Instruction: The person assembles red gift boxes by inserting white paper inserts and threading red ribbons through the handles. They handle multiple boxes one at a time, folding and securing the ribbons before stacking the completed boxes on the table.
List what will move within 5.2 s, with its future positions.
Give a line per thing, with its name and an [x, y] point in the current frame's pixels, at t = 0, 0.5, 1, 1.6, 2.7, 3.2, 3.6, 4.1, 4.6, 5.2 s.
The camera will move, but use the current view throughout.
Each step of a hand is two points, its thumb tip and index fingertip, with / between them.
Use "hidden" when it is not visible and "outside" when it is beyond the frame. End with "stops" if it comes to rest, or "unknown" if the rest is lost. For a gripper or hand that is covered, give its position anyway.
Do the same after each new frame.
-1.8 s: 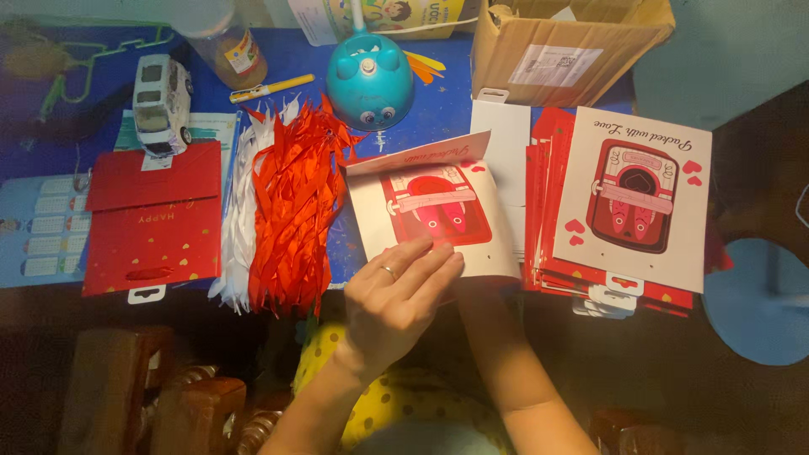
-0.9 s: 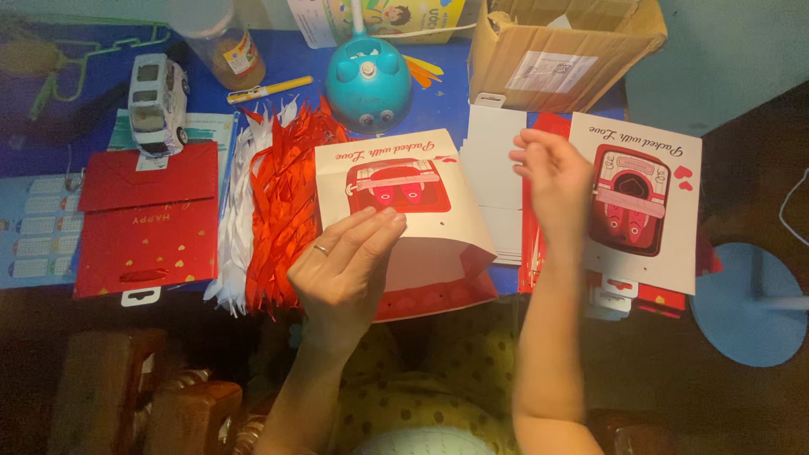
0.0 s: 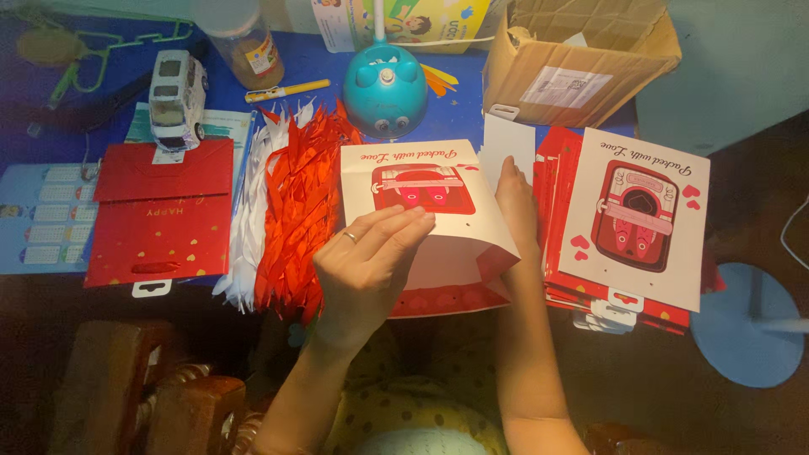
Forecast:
cream and red 'Packed with Love' gift bag: [423, 225] [434, 215] [419, 223] [406, 213] [396, 210] [407, 207] [396, 206] [414, 178] [445, 175] [433, 182]
white card insert: [508, 152] [475, 128] [434, 177] [448, 221] [469, 235] [544, 200] [478, 186] [401, 243] hidden hidden
left hand: [409, 232]/[424, 215] [417, 225]/[440, 209] [422, 234]/[454, 214] [421, 247]/[437, 230] [448, 278]/[441, 224] [438, 288]/[446, 208] [411, 257]/[413, 245] [397, 195]/[406, 177] [456, 180]/[470, 175] [419, 162]/[435, 138]
right hand: [488, 184]/[512, 162] [545, 211]/[536, 186] [448, 280]/[448, 200] [437, 234]/[448, 185] [487, 235]/[494, 230] [567, 202]/[570, 196] [500, 200]/[498, 200] [462, 236]/[443, 228] [442, 187]/[440, 186] [415, 207]/[408, 198]

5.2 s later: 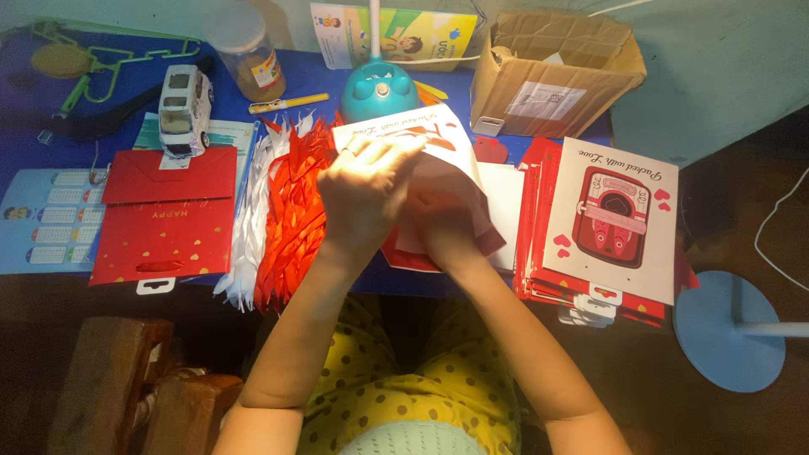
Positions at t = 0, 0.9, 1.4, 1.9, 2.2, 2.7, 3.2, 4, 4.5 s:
cream and red 'Packed with Love' gift bag: [423, 183] [430, 208] [436, 210] [420, 195] [416, 182] [419, 155] [417, 167] [417, 198] [418, 205]
white card insert: hidden [406, 243] [405, 256] hidden hidden hidden [411, 173] hidden hidden
left hand: [410, 160]/[424, 138] [407, 127]/[412, 113] [440, 172]/[436, 158] [415, 168]/[433, 140] [408, 171]/[427, 136] [424, 192]/[396, 182] [409, 219]/[383, 204] [390, 213]/[349, 150] [380, 214]/[362, 156]
right hand: [407, 210]/[400, 201] [401, 199]/[390, 164] [399, 129]/[406, 132] [375, 143]/[389, 144] [381, 142]/[390, 134] [451, 219]/[457, 188] [466, 234]/[465, 201] [438, 228]/[452, 176] [440, 237]/[463, 176]

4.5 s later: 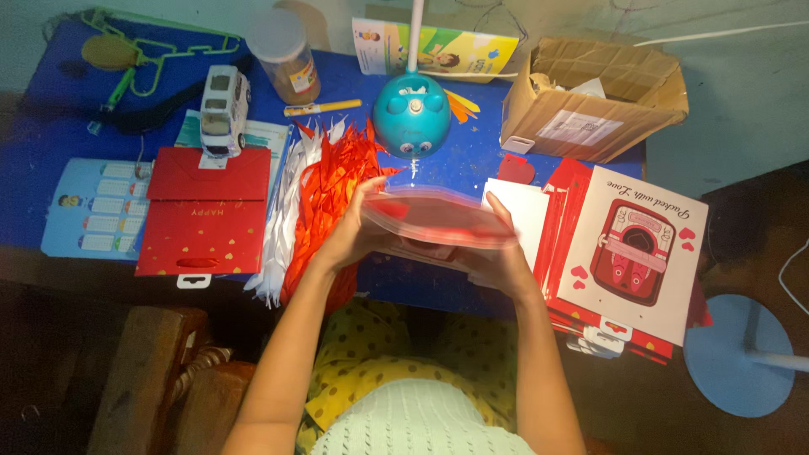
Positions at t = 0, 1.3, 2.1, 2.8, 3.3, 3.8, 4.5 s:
cream and red 'Packed with Love' gift bag: [436, 230] [427, 199] [428, 210] [422, 269] [419, 268] stops
red ribbon: hidden hidden hidden hidden hidden [462, 200] [498, 313]
left hand: [400, 237]/[386, 179] [427, 286]/[427, 248] [430, 288]/[422, 247] [451, 296]/[456, 276] [442, 278]/[428, 246] [438, 280]/[440, 265] [473, 287]/[456, 241]
right hand: [455, 261]/[483, 205] [421, 250]/[422, 230] [468, 184]/[471, 180] [467, 274]/[475, 253] [363, 204]/[372, 200] [480, 202]/[479, 201] [487, 248]/[484, 244]

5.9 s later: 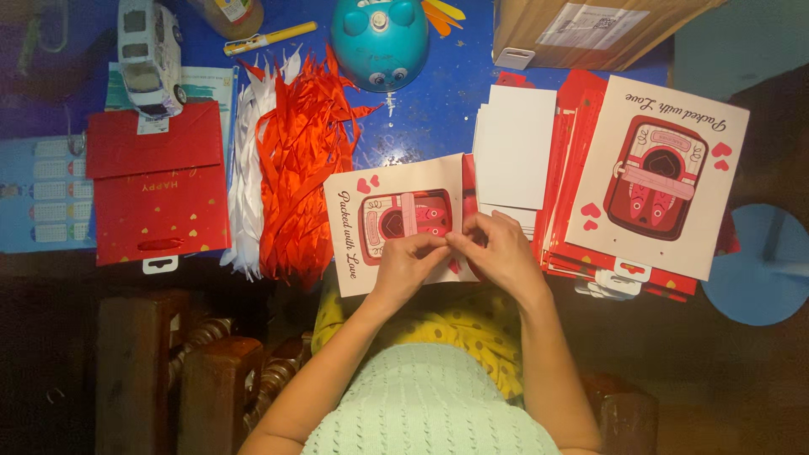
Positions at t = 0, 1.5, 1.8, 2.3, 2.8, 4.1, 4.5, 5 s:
red ribbon: [454, 264] [438, 224] [443, 238] [442, 249] [437, 243] [445, 230] [456, 216] [458, 222]
left hand: [447, 249]/[450, 240] [418, 177]/[421, 162] [444, 182]/[445, 169] [450, 199]/[444, 191] [448, 194]/[442, 187] [445, 194]/[449, 185] [443, 204]/[447, 196] [445, 216]/[442, 203]
right hand: [456, 234]/[465, 237] [457, 240]/[460, 239] [458, 238]/[462, 226] [474, 209]/[465, 194] [462, 207]/[457, 196] [469, 199]/[467, 196] [505, 185]/[499, 185] [487, 199]/[489, 184]

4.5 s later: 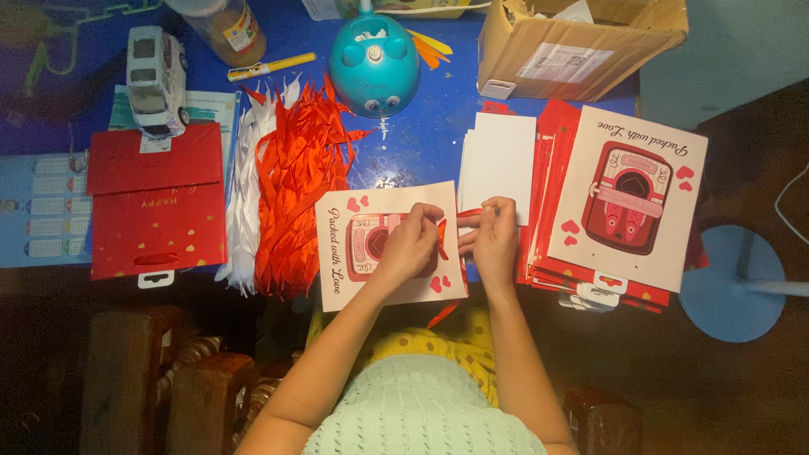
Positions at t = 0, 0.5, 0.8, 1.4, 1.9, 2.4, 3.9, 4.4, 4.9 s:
cream and red 'Packed with Love' gift bag: [389, 245] [390, 247] [389, 247] [397, 230] [386, 220] [387, 213] [383, 221] stops
red ribbon: [444, 235] [446, 241] [445, 241] [461, 227] [479, 211] stops
red ribbon: hidden hidden hidden hidden hidden hidden [463, 270] [429, 261] [435, 278]
left hand: [431, 223]/[435, 215] [433, 235]/[430, 222] [434, 235]/[434, 222] [321, 230]/[310, 224] [448, 277]/[431, 234] [440, 229]/[435, 213] [430, 238]/[426, 234] [419, 251]/[422, 239] [424, 263]/[425, 261]
right hand: [489, 206]/[483, 205] [473, 218]/[474, 205] [455, 237]/[453, 230] [497, 264]/[500, 261] [463, 265]/[446, 253] [369, 186]/[362, 179] [489, 225]/[474, 216] [431, 258]/[434, 254] [435, 265]/[437, 260]

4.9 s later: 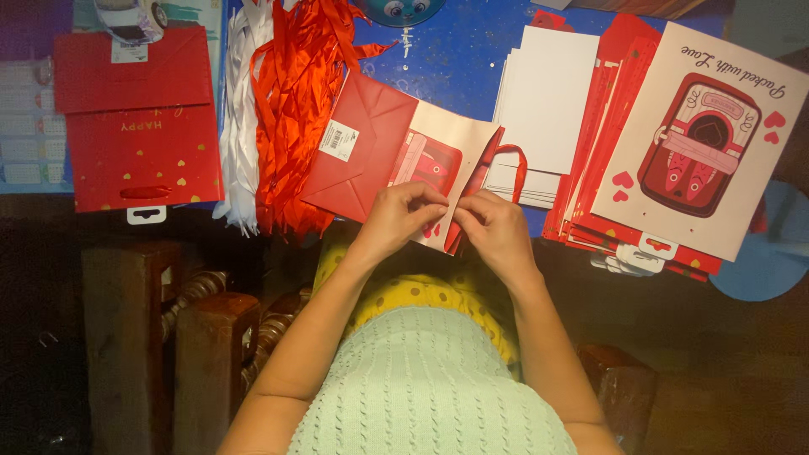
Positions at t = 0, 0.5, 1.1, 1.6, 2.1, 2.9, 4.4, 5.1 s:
cream and red 'Packed with Love' gift bag: [401, 162] [402, 161] [401, 158] [400, 157] [399, 160] [399, 162] [392, 163] [421, 178]
red ribbon: [453, 227] [439, 190] [419, 162] [440, 202] [442, 209] [440, 183] [454, 203] hidden
left hand: [442, 209]/[443, 207] [418, 172]/[420, 167] [382, 126]/[384, 126] [455, 155]/[457, 148] [457, 159]/[463, 159] [439, 149]/[452, 151] [445, 191]/[443, 140] [447, 203]/[465, 154]
right hand: [454, 213]/[456, 207] [463, 199]/[463, 202] [467, 212]/[451, 193] [487, 177]/[487, 151] [479, 171]/[474, 149] [482, 161]/[482, 162] [454, 218]/[453, 186] [454, 212]/[456, 198]

